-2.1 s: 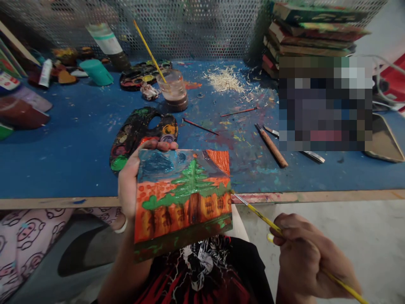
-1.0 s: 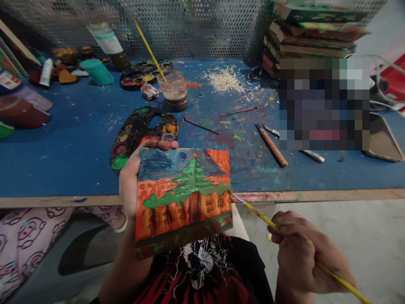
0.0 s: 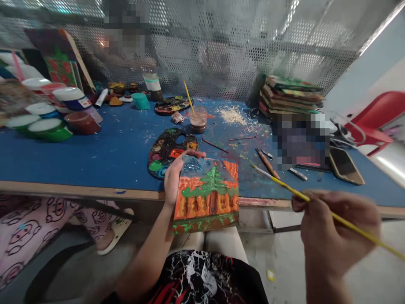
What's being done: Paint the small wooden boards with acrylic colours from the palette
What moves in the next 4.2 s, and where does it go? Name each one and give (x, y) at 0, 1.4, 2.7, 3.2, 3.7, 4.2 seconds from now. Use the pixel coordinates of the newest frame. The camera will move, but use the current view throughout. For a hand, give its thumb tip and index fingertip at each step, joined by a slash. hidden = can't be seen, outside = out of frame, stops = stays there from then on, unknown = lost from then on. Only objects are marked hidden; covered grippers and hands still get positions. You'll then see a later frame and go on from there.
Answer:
wooden board painted with a tree and orange building: (208, 193) (194, 192) (197, 192) (195, 191) (192, 192) (186, 189)
long yellow paintbrush: (320, 206) (192, 93) (207, 121) (208, 121) (208, 125) (208, 127)
right hand: (308, 198)/(326, 205) (181, 86)/(196, 94) (196, 117)/(202, 128) (197, 118)/(204, 125) (197, 117)/(206, 130) (199, 121)/(205, 132)

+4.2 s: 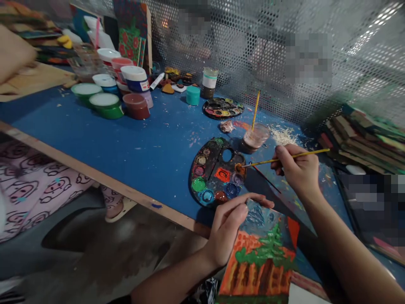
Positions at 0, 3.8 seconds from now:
wooden board painted with a tree and orange building: (261, 258) (260, 249)
long yellow paintbrush: (284, 158) (248, 98)
right hand: (275, 147)/(273, 160) (235, 96)/(234, 96)

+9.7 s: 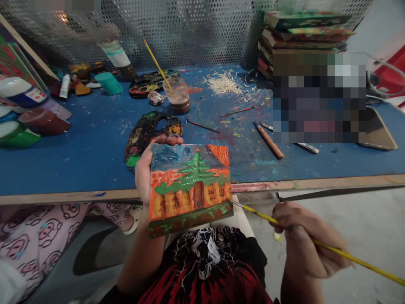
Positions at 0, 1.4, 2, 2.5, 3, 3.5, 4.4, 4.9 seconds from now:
wooden board painted with a tree and orange building: hidden (190, 194) (168, 199) (162, 190) (164, 190) (168, 191) (168, 194) (166, 194)
long yellow paintbrush: hidden (373, 254) (166, 71) (169, 74) (157, 70) (140, 46) stops

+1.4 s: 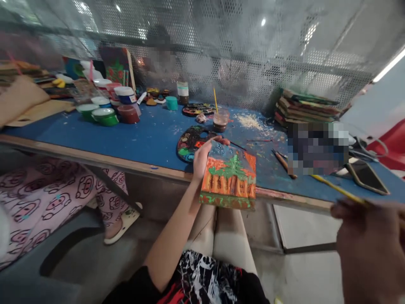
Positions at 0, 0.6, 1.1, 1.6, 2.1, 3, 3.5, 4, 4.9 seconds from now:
wooden board painted with a tree and orange building: (230, 176) (219, 170) (218, 163) (218, 164) (219, 166) (219, 168) stops
long yellow paintbrush: (358, 199) (222, 103) (222, 105) (219, 102) (220, 89) (221, 89) (221, 89) (217, 80) (199, 129)
left hand: (213, 143)/(223, 142) (207, 145)/(217, 142) (206, 145)/(217, 142) (206, 144)/(217, 143) (206, 144)/(217, 144) (206, 145)/(216, 143) (207, 145)/(216, 142) (207, 145)/(217, 143) (206, 147)/(209, 148)
right hand: (357, 181)/(353, 189) (220, 101)/(223, 106) (217, 104)/(221, 110) (215, 97)/(222, 104) (216, 91)/(221, 99) (217, 89)/(222, 97) (218, 90)/(223, 99) (206, 70)/(215, 88) (194, 127)/(200, 130)

